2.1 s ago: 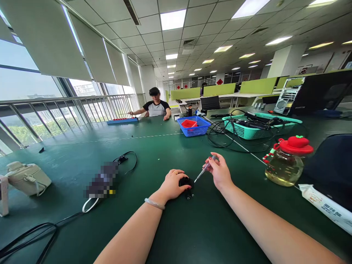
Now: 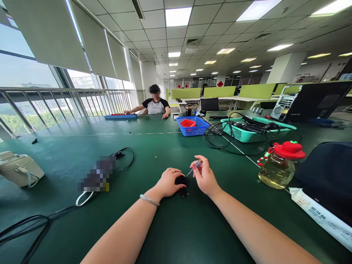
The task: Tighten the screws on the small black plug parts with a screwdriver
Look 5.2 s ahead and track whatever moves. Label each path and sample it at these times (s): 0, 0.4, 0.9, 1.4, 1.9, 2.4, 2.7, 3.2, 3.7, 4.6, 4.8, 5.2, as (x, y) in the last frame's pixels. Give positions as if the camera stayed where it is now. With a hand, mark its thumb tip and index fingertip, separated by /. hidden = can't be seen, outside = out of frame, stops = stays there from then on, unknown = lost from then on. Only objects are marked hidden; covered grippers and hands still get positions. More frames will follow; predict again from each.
slim silver screwdriver: (194, 168) (198, 165) (189, 169) (193, 166) (201, 165) (199, 165) (200, 165) (205, 169) stops
small black plug body: (182, 185) (183, 184) (182, 183) (182, 184) (183, 183) (183, 183) (182, 184) hidden hidden (84, 214) stops
black plug cover frame: (180, 180) (180, 179) (180, 178) (179, 174) hidden hidden hidden hidden hidden hidden (62, 225) (57, 212)
left hand: (185, 187)/(185, 177) (186, 187)/(184, 177) (186, 185)/(185, 176) (184, 178)/(186, 169) (175, 173)/(177, 172) (174, 175)/(179, 175) (182, 175)/(185, 171) (194, 191)/(195, 179) (159, 210)/(166, 202) (70, 226)/(78, 212) (64, 225)/(74, 213) (62, 208)/(68, 200)
right hand: (194, 166)/(194, 158) (198, 163)/(201, 152) (189, 172)/(185, 160) (194, 165)/(196, 152) (201, 160)/(208, 151) (198, 161)/(204, 152) (199, 162)/(204, 152) (207, 161)/(210, 154) stops

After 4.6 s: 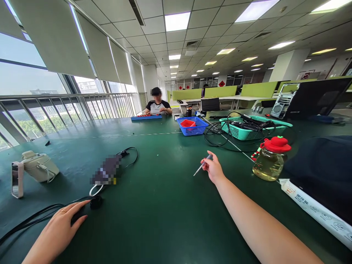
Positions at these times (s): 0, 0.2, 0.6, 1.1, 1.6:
black plug cover frame: hidden (79, 211) (75, 199) (88, 195) (85, 203)
left hand: (86, 211)/(91, 201) (81, 210)/(88, 202) (80, 195)/(83, 190) (95, 191)/(97, 184) (93, 195)/(96, 192)

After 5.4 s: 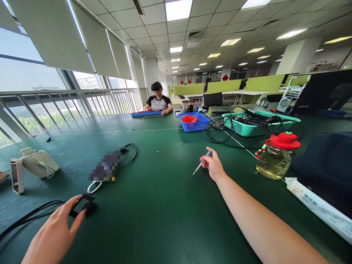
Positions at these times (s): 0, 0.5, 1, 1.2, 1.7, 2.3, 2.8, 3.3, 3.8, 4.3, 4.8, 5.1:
slim silver screwdriver: (202, 163) (202, 162) (202, 162) (202, 162) (202, 162) (201, 161) (200, 161) (200, 161) (199, 161) (190, 165) (200, 164) (196, 159)
small black plug body: (90, 209) (92, 203) (94, 202) (94, 203) (109, 198) (183, 170) (176, 170) stops
black plug cover frame: (81, 204) (89, 201) (91, 201) hidden hidden hidden hidden hidden hidden hidden hidden hidden
left hand: (83, 207)/(82, 195) (84, 209)/(94, 195) (86, 209)/(95, 195) (89, 211)/(95, 197) (106, 205)/(111, 196) (182, 172)/(185, 161) (178, 173)/(179, 163) (178, 174)/(180, 165) (179, 175)/(181, 166) (180, 175)/(182, 168) (180, 175)/(178, 169) (180, 175)/(179, 169)
right hand: (204, 156)/(206, 148) (204, 155)/(206, 148) (203, 155)/(206, 148) (203, 155)/(205, 148) (203, 155)/(205, 148) (201, 154)/(204, 146) (200, 153)/(202, 147) (200, 154)/(202, 147) (195, 154)/(197, 151) (184, 163)/(188, 167) (202, 150)/(199, 161) (195, 153)/(192, 157)

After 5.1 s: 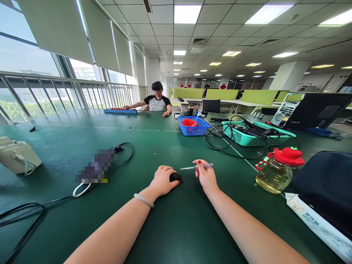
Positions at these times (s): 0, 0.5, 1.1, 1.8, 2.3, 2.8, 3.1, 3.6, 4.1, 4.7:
small black plug body: (176, 177) (176, 177) (176, 177) (177, 177) (177, 177) (178, 179) (179, 179) (178, 181) (179, 183) (181, 187)
left hand: (178, 182)/(176, 174) (178, 181)/(177, 174) (178, 181)/(177, 174) (178, 181)/(177, 173) (179, 181)/(178, 174) (180, 182)/(179, 174) (180, 182)/(180, 174) (181, 186)/(182, 178) (182, 188)/(183, 180) (185, 196)/(186, 184)
right hand: (197, 160)/(193, 164) (196, 160)/(192, 167) (196, 162)/(194, 169) (196, 164)/(195, 170) (198, 163)/(195, 167) (197, 163)/(195, 169) (196, 164)/(196, 169) (196, 160)/(197, 168) (197, 160)/(194, 165) (194, 161)/(200, 149)

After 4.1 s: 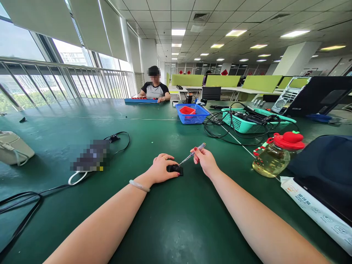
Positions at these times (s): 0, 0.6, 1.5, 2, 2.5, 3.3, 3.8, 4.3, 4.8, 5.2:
left hand: (178, 175)/(179, 167) (181, 182)/(182, 171) stops
right hand: (194, 147)/(191, 152) (191, 148)/(197, 136) (194, 145)/(198, 138) (191, 147)/(198, 139) (193, 146)/(200, 140) (193, 145)/(200, 139) (193, 145)/(199, 139) (192, 145)/(195, 138) stops

